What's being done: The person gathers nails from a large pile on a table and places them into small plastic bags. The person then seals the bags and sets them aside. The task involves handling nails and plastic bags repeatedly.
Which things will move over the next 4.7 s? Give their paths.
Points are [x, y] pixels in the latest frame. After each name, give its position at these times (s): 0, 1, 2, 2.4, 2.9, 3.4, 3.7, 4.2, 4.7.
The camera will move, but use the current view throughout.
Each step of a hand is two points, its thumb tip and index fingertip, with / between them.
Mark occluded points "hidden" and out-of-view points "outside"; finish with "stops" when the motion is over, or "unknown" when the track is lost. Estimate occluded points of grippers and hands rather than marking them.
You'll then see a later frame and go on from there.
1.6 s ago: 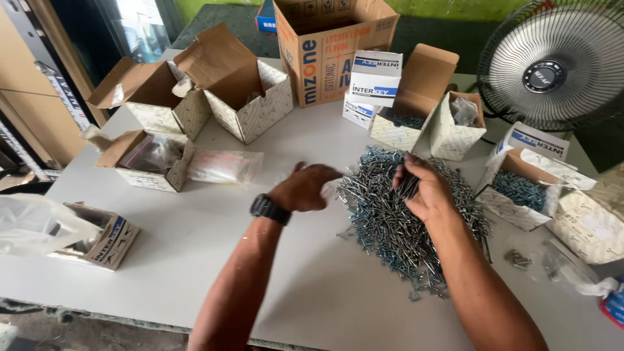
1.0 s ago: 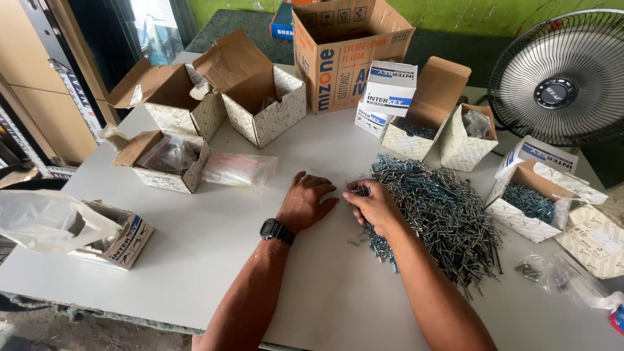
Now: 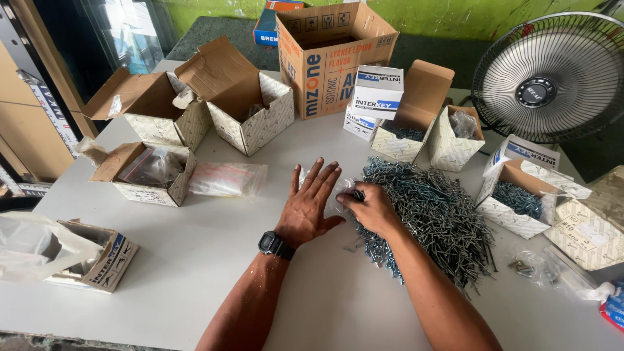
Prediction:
small clear zip bag: [340, 195] [340, 199] [339, 202] [347, 208] [349, 204] [350, 207] [347, 208] [340, 202] [344, 205]
handful of dark nails: [357, 195] [362, 195] [367, 205] [368, 188] [359, 194] [360, 196] [356, 194] stops
left hand: [344, 220]/[339, 169] [351, 220]/[339, 183] [346, 215]/[339, 178] [360, 223]/[344, 192] [356, 220]/[345, 195] [361, 223]/[349, 195] [360, 219]/[347, 189] [353, 215]/[341, 186] [353, 219]/[345, 188]
right hand: [341, 200]/[342, 202] [345, 206]/[347, 200] [352, 178]/[352, 178] [369, 176]/[373, 162] [362, 184]/[366, 172] [358, 185]/[364, 171] [358, 195]/[363, 171] stops

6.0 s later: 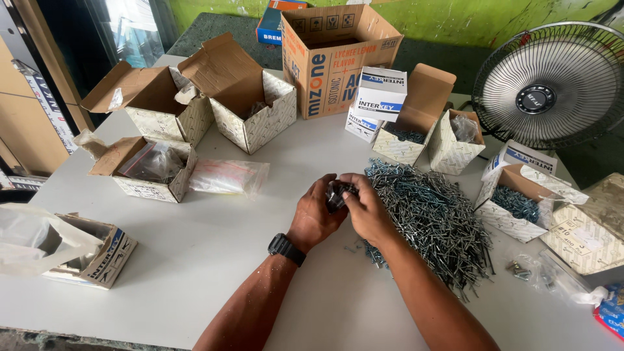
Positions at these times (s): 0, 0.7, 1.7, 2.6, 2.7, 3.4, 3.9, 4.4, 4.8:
handful of dark nails: [337, 194] [330, 196] [325, 198] [335, 197] [336, 198] stops
left hand: [343, 206]/[335, 174] [342, 195]/[329, 172] [322, 181]/[322, 177] [324, 182]/[325, 178] [327, 183]/[325, 178] [335, 187]/[334, 186] stops
right hand: [345, 195]/[342, 178] [328, 206]/[342, 177] [335, 205]/[344, 180] [351, 185]/[350, 178] [352, 184]/[350, 180] [343, 187]/[342, 189] [353, 187]/[350, 184] stops

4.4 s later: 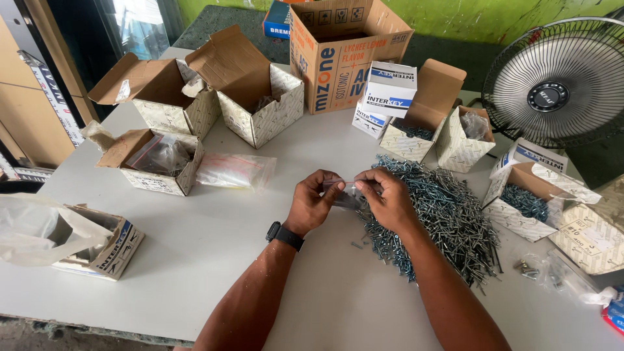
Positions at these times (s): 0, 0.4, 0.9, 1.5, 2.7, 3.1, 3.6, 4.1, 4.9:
small clear zip bag: [348, 195] [346, 196] [343, 176] [289, 92] hidden hidden hidden hidden hidden
handful of dark nails: [347, 200] [345, 200] [346, 183] [290, 93] hidden hidden hidden hidden hidden
small clear zip bag: hidden hidden hidden hidden hidden hidden [253, 175] [263, 176] [309, 179]
left hand: [343, 184]/[340, 183] [340, 182]/[338, 184] [316, 167]/[321, 164] [306, 168]/[323, 169] [288, 162]/[290, 155] [230, 173]/[230, 162] [243, 174]/[237, 165] [248, 175]/[239, 165] [308, 193]/[295, 170]
right hand: [359, 182]/[358, 180] [358, 183]/[357, 183] [360, 161]/[358, 160] [312, 71]/[310, 71] [317, 208]/[313, 203] [272, 173]/[273, 169] [267, 172]/[269, 172] [277, 175]/[282, 176] [327, 187]/[326, 181]

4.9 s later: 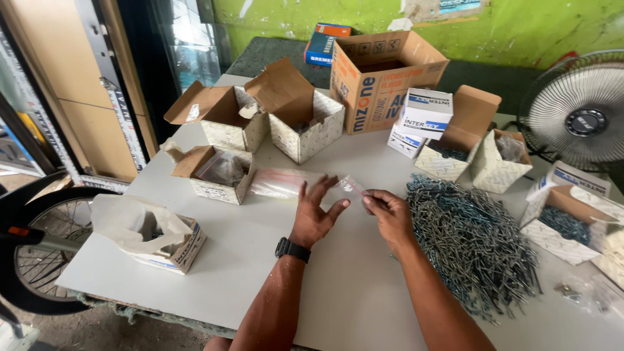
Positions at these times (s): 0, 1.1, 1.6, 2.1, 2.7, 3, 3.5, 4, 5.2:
small clear zip bag: [350, 190] [349, 225] [359, 225] [356, 223] [337, 216] [336, 218] stops
left hand: [350, 202]/[339, 182] [352, 210]/[350, 211] [367, 245]/[370, 199] [360, 238]/[360, 212] [355, 237]/[345, 189] [355, 239]/[345, 190] [414, 257]/[404, 217] [425, 245]/[412, 213] [427, 242]/[413, 210]
right hand: [366, 198]/[365, 193] [368, 210]/[357, 212] [356, 223]/[361, 215] [363, 221]/[362, 223] [434, 210]/[432, 204] [491, 228]/[489, 221] [489, 241]/[486, 236] [477, 261]/[481, 261] [560, 246]/[548, 242]

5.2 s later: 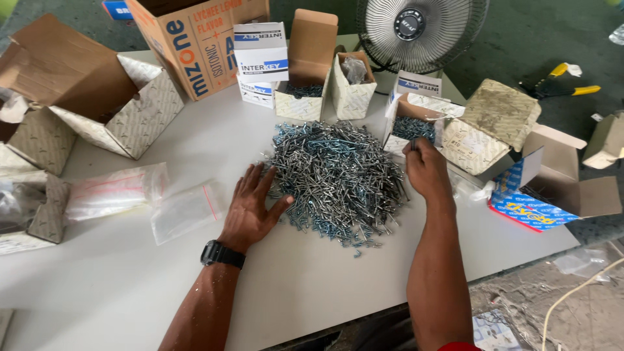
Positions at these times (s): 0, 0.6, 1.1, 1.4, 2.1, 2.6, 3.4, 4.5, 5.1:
small bunch of dark nails: [413, 146] [408, 178] [407, 170] [411, 160] [416, 151] [405, 168] [404, 166] [386, 155] [392, 151]
left hand: [295, 197]/[276, 167] [289, 192]/[274, 167] [288, 193]/[275, 169] [287, 192]/[275, 171] stops
right hand: [412, 154]/[404, 153] [397, 185]/[401, 186] [396, 178]/[402, 183] [404, 165]/[403, 162] [408, 153]/[404, 155] [395, 175]/[397, 174] [404, 155]/[400, 161] [378, 159]/[372, 152] [382, 151]/[384, 136]

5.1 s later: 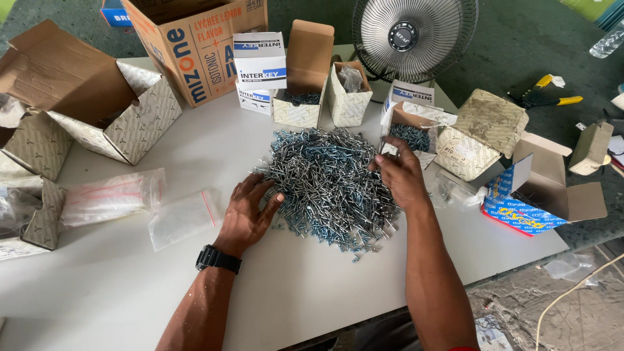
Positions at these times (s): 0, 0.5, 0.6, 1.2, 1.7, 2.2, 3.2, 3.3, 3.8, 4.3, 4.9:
small bunch of dark nails: [387, 156] [400, 165] [402, 175] [403, 172] [418, 156] [397, 173] [398, 164] [399, 163] [379, 172] [376, 174] [370, 171]
right hand: [378, 156]/[379, 142] [386, 168]/[391, 170] [387, 180]/[392, 180] [390, 178]/[394, 180] [410, 149]/[406, 153] [387, 174]/[392, 182] [412, 141]/[400, 150] [411, 140]/[401, 149] [368, 179]/[367, 174] [365, 177]/[367, 177] [364, 169]/[363, 167]

